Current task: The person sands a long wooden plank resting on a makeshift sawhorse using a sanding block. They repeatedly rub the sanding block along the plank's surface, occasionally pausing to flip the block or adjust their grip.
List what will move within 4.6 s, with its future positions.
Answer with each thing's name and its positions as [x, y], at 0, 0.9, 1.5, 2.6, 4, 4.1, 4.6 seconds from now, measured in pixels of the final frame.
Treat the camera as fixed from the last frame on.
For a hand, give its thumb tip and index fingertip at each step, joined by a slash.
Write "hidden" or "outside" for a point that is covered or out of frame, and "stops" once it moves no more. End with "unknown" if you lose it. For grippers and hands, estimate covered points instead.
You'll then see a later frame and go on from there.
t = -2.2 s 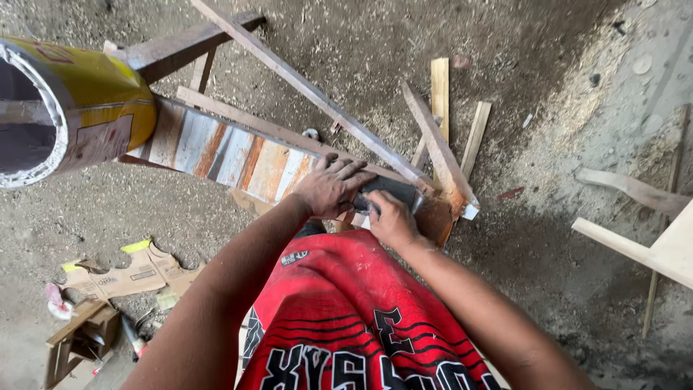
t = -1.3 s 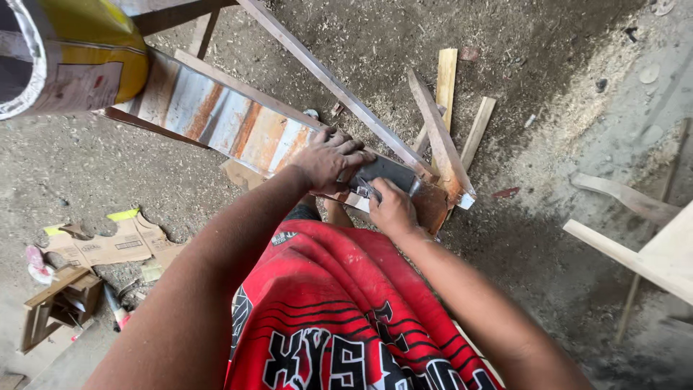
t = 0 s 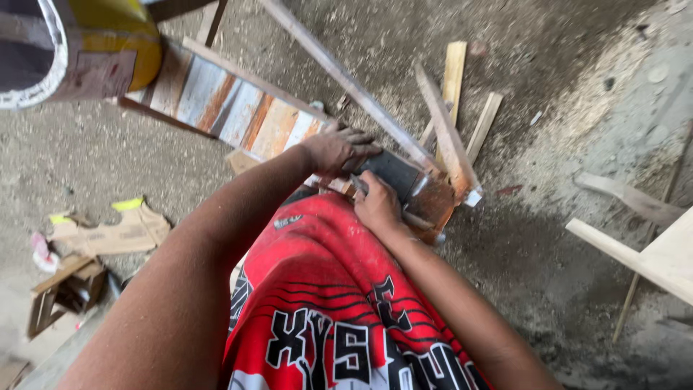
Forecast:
dark metal scraper blade: [388, 171] [376, 161] [368, 172] [394, 163] stops
gray sandpaper piece: [360, 184] [366, 172] [386, 181] [433, 192] [426, 186] [426, 185] [421, 187]
left hand: [343, 183]/[377, 150] [351, 148]/[349, 142] [344, 177]/[364, 148] [381, 153]/[376, 139] [369, 178]/[395, 145] [373, 179]/[398, 145] [371, 177]/[394, 141]
right hand: [360, 190]/[362, 181] [366, 174]/[371, 164] [385, 184]/[386, 170] [431, 192]/[437, 182] [427, 194]/[430, 191] [417, 198]/[419, 196] [424, 190]/[425, 184]

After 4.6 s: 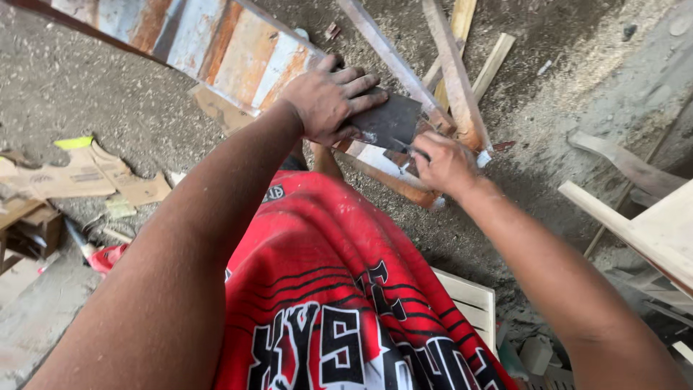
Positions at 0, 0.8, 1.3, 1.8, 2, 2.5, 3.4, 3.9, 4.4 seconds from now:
dark metal scraper blade: [387, 119] [380, 117] [379, 109] [380, 121] [393, 107] [375, 111] [336, 122] [367, 111] [366, 106]
gray sandpaper piece: [412, 151] [398, 151] [368, 137] [408, 134] [365, 123] [412, 129] [349, 117] [343, 126] [344, 126]
left hand: [354, 137]/[386, 93] [342, 134]/[374, 88] [331, 144]/[375, 86] [342, 143]/[388, 86] [332, 137]/[390, 76] [338, 133]/[366, 73] [324, 135]/[342, 87] [326, 143]/[328, 104] [327, 133]/[344, 90]
right hand: [416, 155]/[416, 148] [405, 158]/[406, 147] [373, 146]/[378, 139] [404, 133]/[411, 119] [365, 122]/[374, 117] [412, 121]/[425, 109] [348, 118]/[350, 105] [342, 128]/[347, 109] [340, 129]/[341, 110]

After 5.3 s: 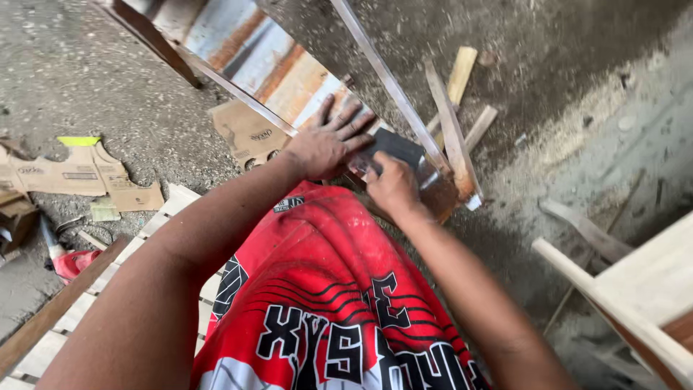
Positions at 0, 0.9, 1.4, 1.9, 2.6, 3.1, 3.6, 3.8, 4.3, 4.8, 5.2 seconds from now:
dark metal scraper blade: [390, 148] [382, 160] [404, 152] [383, 151] [378, 168] [375, 162] [371, 168] [376, 166] [397, 158] [383, 151] [376, 130]
gray sandpaper piece: [367, 165] [377, 149] [364, 137] [427, 218] [402, 151] [379, 154] [380, 152] [402, 149] [370, 162] [350, 180] [445, 226]
left hand: [349, 169]/[372, 136] [348, 163]/[353, 151] [369, 145]/[382, 121] [367, 165]/[371, 109] [345, 178]/[358, 137] [348, 171]/[364, 122] [358, 165]/[361, 119] [359, 163]/[361, 117] [348, 140]/[358, 117] [360, 151]/[371, 124] [366, 140]/[373, 94]
right hand: [368, 168]/[374, 162] [371, 156]/[385, 142] [364, 147]/[371, 138] [429, 209]/[429, 207] [397, 157]/[406, 144] [375, 161]/[376, 149] [379, 157]/[385, 145] [399, 151]/[406, 137] [375, 165]/[383, 148] [346, 179]/[356, 163] [445, 237]/[450, 224]

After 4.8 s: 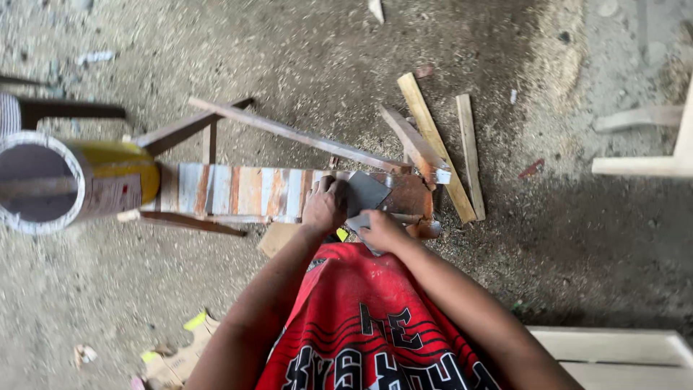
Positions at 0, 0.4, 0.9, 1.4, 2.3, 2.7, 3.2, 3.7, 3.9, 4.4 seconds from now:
dark metal scraper blade: [365, 192] [353, 183] [372, 172] [347, 175] [427, 176] [412, 194] [402, 188] [309, 182] [318, 187] [321, 169]
gray sandpaper piece: [362, 227] [444, 211] [452, 212] [417, 224] [408, 241] [409, 241] [412, 240] [447, 185] [414, 195] hidden
left hand: [348, 203]/[345, 181] [352, 193]/[333, 163] [351, 155]/[353, 151] [321, 158]/[323, 141] [393, 149]/[394, 131] [394, 164]/[396, 149] [384, 188]/[390, 160] [316, 212]/[333, 198] [325, 222]/[335, 207] [320, 199]/[307, 166]
right hand: [357, 229]/[359, 213] [449, 219]/[448, 207] [450, 223]/[455, 202] [413, 224]/[403, 219] [408, 202]/[397, 150] [446, 173]/[419, 136] [407, 237]/[418, 239] [457, 179]/[456, 174] [417, 193]/[416, 183] [343, 208]/[333, 191]

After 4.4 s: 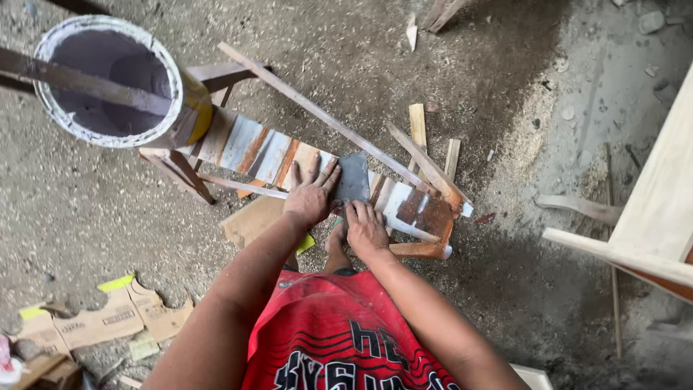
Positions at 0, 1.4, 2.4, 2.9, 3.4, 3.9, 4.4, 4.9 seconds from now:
dark metal scraper blade: [351, 179] [342, 184] [379, 192] [386, 222] [395, 212] [395, 209] [388, 213] [395, 215]
gray sandpaper piece: hidden hidden [433, 244] [417, 235] [421, 218] [421, 211] [404, 200] [420, 217]
left hand: [338, 207]/[337, 169] [328, 207]/[306, 166] [364, 190]/[367, 155] [372, 210]/[356, 211] [382, 199]/[367, 203] stops
right hand: [354, 222]/[350, 203] [349, 223]/[335, 194] [438, 229]/[435, 220] [420, 226]/[423, 218] [418, 212]/[419, 201] [417, 204]/[417, 198] [396, 200]/[397, 191] [421, 210]/[423, 202]

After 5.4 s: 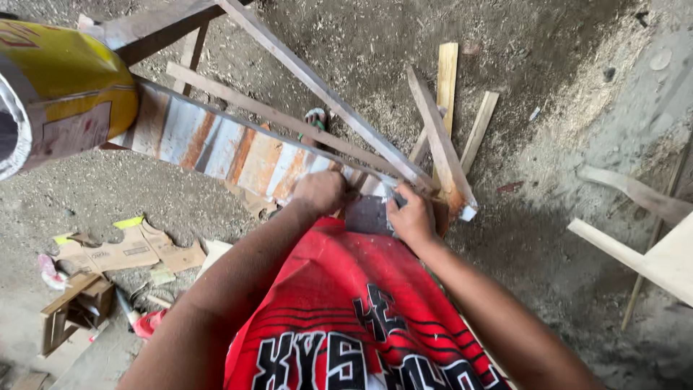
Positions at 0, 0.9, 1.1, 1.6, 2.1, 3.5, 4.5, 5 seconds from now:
dark metal scraper blade: [367, 214] [360, 210] [353, 207] [355, 209] [362, 218] [372, 240] [342, 209] [347, 205]
gray sandpaper piece: [394, 198] [375, 196] [363, 195] [376, 194] [392, 210] [383, 229] [397, 252] [370, 182]
left hand: [357, 193]/[342, 191] [348, 205]/[335, 198] [335, 216]/[327, 195] [329, 216]/[338, 195] [326, 224]/[333, 193] [334, 214]/[331, 206] [325, 209]/[324, 211] [335, 171]/[310, 166]
right hand: [391, 201]/[395, 191] [373, 199]/[379, 186] [357, 194]/[366, 181] [373, 192]/[378, 184] [387, 203]/[396, 190] [378, 209]/[388, 199] [396, 242]/[402, 235] [370, 181]/[378, 169]

